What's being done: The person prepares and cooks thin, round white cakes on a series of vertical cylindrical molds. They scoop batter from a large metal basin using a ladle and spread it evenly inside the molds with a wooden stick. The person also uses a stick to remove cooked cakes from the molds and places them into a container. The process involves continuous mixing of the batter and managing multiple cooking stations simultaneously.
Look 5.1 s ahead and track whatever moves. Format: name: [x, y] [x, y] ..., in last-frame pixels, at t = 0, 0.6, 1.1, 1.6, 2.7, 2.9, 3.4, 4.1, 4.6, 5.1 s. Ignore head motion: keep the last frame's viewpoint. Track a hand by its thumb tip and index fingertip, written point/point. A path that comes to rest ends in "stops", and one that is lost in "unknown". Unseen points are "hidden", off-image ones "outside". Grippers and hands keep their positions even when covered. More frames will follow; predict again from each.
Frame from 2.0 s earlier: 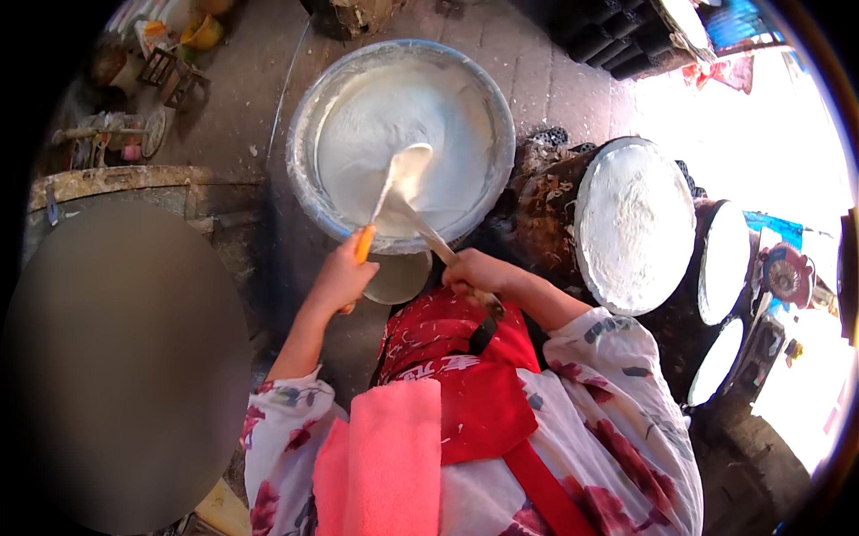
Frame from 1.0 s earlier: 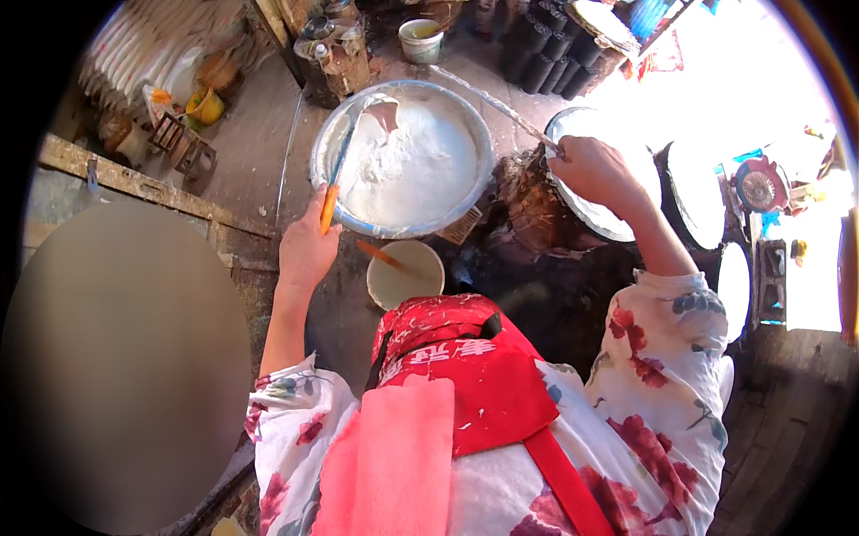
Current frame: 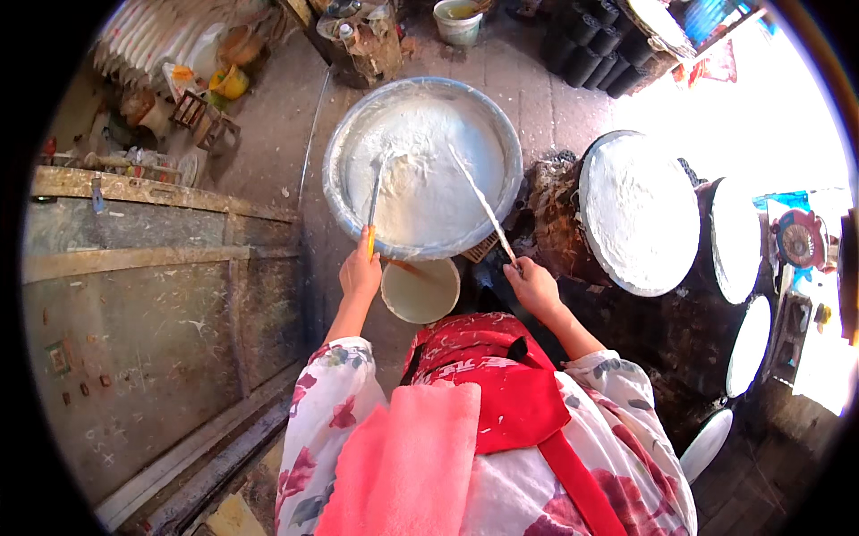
metal ladle with orange handle: [374, 204] [353, 218] [349, 219] [392, 248] [455, 226] [454, 222] [451, 216] [421, 226] stops
long flat spreading stick: [485, 205] [466, 198] [452, 198] [453, 220] [422, 243] [424, 239] [425, 235] [402, 259] [396, 263] [393, 255]
left hand: [375, 257]/[365, 226] [367, 261]/[346, 237] [361, 262]/[368, 249] [380, 283]/[397, 276] [451, 266]/[463, 269] [453, 265]/[463, 268] [448, 255]/[453, 262] [417, 258]/[425, 251] [411, 261]/[420, 254] [411, 254]/[419, 248]
right hand: [507, 268]/[517, 269] [488, 252]/[499, 258] [481, 264]/[479, 272] [480, 282]/[470, 289] [462, 294]/[468, 254] [465, 290]/[470, 252] [469, 276]/[467, 251] [583, 265]/[592, 254] [592, 241]/[595, 236] [615, 224]/[617, 221]

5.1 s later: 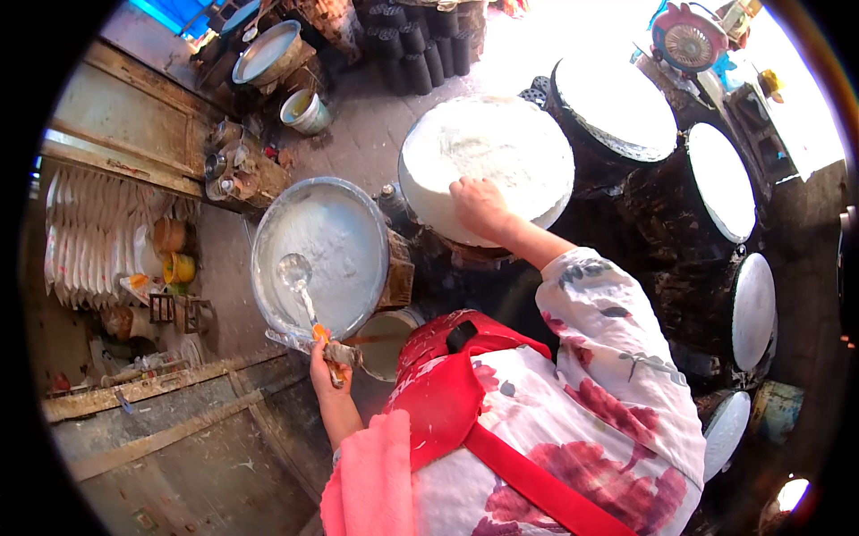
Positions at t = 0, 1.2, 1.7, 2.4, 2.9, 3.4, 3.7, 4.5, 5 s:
metal ladle with orange handle: [311, 314] [316, 313] [338, 288] [316, 276] [310, 313] [309, 322] [316, 352] [292, 334] [327, 324]
long flat spreading stick: [309, 346] [309, 335] [311, 295] hidden hidden [302, 343] [308, 385] [346, 285] [359, 308]
thin round white cooked cake: [487, 163] [556, 455] outside [604, 526] [605, 527] [605, 527] [605, 527] hidden hidden
left hand: [318, 338]/[326, 329] [316, 325]/[321, 322] [324, 277]/[325, 289] [315, 280]/[317, 287] [305, 303]/[304, 315] [321, 336]/[325, 340] [335, 375]/[341, 370] [312, 353]/[310, 353] [339, 333]/[342, 335]
right hand: [460, 200]/[461, 195] [610, 441]/[613, 440] outside outside [589, 506]/[599, 514] [531, 433]/[545, 416] [355, 417]/[350, 392] [389, 323]/[391, 312] [387, 321]/[396, 330]

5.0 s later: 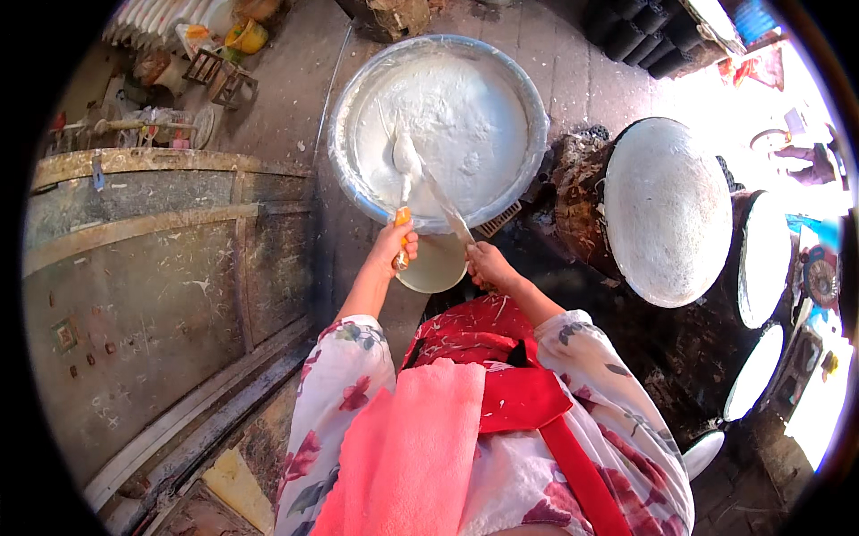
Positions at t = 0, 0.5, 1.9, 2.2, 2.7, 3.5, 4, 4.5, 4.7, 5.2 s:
metal ladle with orange handle: [404, 201] [340, 207] [381, 178] [362, 139] [489, 118] [695, 238] [672, 180] [638, 173] [639, 181] [602, 191]
long flat spreading stick: [448, 209] [409, 207] [508, 217] [537, 200] [603, 207] [687, 288] [696, 248] [706, 251] [687, 220] [709, 220]
left hand: [411, 221]/[411, 223] [339, 237]/[357, 230] [381, 191]/[387, 193] [359, 182]/[378, 172] [475, 158]/[491, 158] [668, 266]/[683, 237] [640, 213]/[656, 178] [614, 219]/[623, 180] [611, 226]/[621, 187] [580, 246]/[580, 202]
right hand: [469, 245]/[468, 258] [437, 255]/[430, 279] [517, 289]/[511, 298] [528, 283]/[528, 284] [581, 277]/[573, 274] [651, 322]/[657, 310] [659, 297]/[663, 287] [680, 294]/[681, 288] [665, 284]/[669, 271] [690, 275]/[693, 269]

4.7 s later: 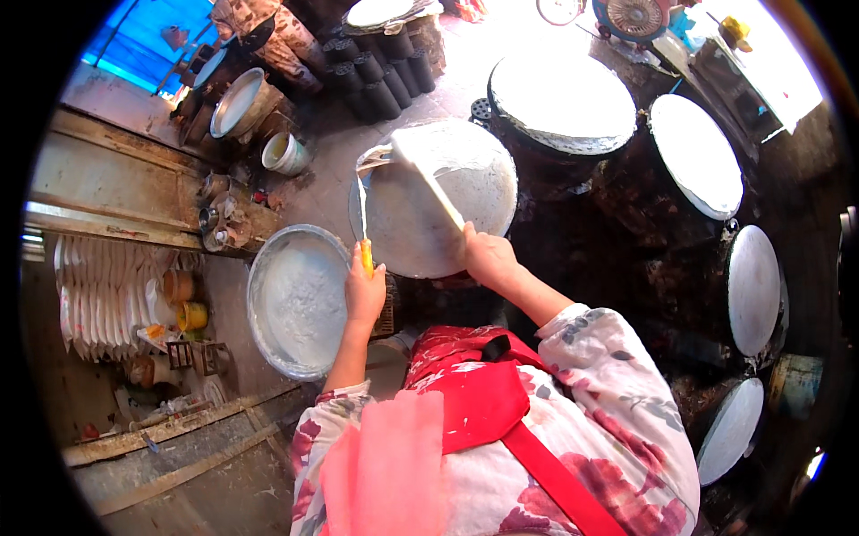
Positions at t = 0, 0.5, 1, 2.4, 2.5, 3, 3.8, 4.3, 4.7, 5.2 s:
metal ladle with orange handle: [364, 225] [345, 263] [338, 289] [337, 333] [337, 338] [369, 332] [314, 344] [332, 332] [342, 318] [357, 304]
long flat spreading stick: [434, 188] [447, 163] [433, 162] [426, 223] [414, 171] [475, 245] [474, 260] [439, 285] [482, 251] [486, 214]
left hand: [381, 267]/[360, 243] [367, 303]/[343, 282] [363, 328]/[345, 311] [360, 369]/[358, 371] [360, 371]/[358, 372] [389, 378]/[373, 360] [335, 380]/[334, 366] [343, 366]/[349, 351] [352, 352]/[358, 337] [362, 341]/[370, 328]
right hand: [478, 239]/[477, 226] [488, 207]/[489, 199] [488, 202]/[485, 196] [498, 220]/[489, 214] [491, 189]/[483, 183] [561, 254]/[546, 242] [489, 318]/[491, 325] [495, 320]/[502, 321] [521, 297]/[525, 301] [531, 263]/[537, 267]

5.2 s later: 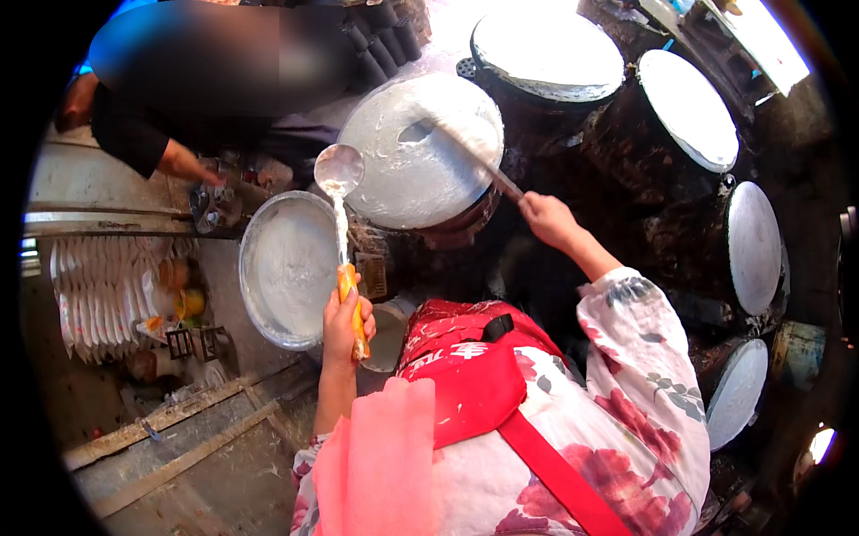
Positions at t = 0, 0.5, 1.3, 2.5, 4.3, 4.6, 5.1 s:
metal ladle with orange handle: [344, 252] [345, 255] [355, 255] [356, 223] [305, 330] [304, 323] [286, 333]
long flat spreading stick: [476, 161] [457, 100] [452, 138] [400, 182] [406, 251] [353, 287] [328, 311]
left hand: [349, 290]/[358, 278] [353, 294]/[360, 281] [358, 291]/[369, 280] [359, 254]/[371, 248] [314, 341]/[321, 341] [318, 331]/[318, 336] [292, 344]/[300, 340]
right hand: [525, 210]/[531, 214] [499, 140]/[501, 141] [505, 181]/[507, 180] [438, 235]/[447, 236] [469, 290]/[479, 286] [383, 301]/[400, 305] [360, 326]/[371, 336]

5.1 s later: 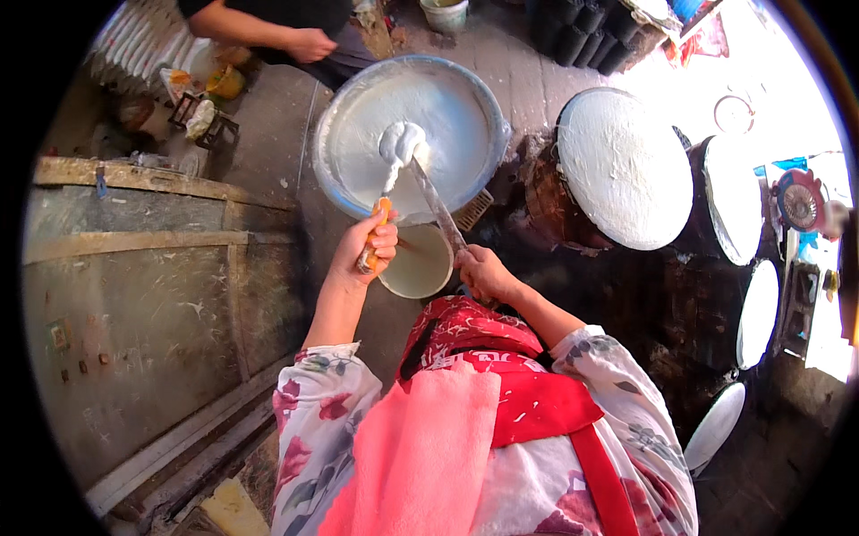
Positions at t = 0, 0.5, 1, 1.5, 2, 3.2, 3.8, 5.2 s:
metal ladle with orange handle: [385, 194] [253, 125] [370, 199] [288, 142] [426, 160] [784, 331] [761, 411] [738, 414]
long flat spreading stick: [438, 209] [383, 97] [416, 146] [501, 209] [560, 212] [706, 383] [693, 439] [699, 448]
left hand: [380, 211]/[394, 214] [246, 192]/[284, 162] [360, 220]/[378, 224] [281, 178]/[302, 162] [405, 177]/[435, 182] [781, 320]/[777, 339] [760, 405]/[754, 410] [729, 399]/[739, 409]
right hand: [461, 250]/[459, 266] [433, 189]/[430, 194] [463, 218]/[469, 203] [520, 292]/[530, 271] [548, 300]/[562, 280] [668, 405]/[672, 402] [672, 431]/[670, 429] [684, 438]/[682, 441]

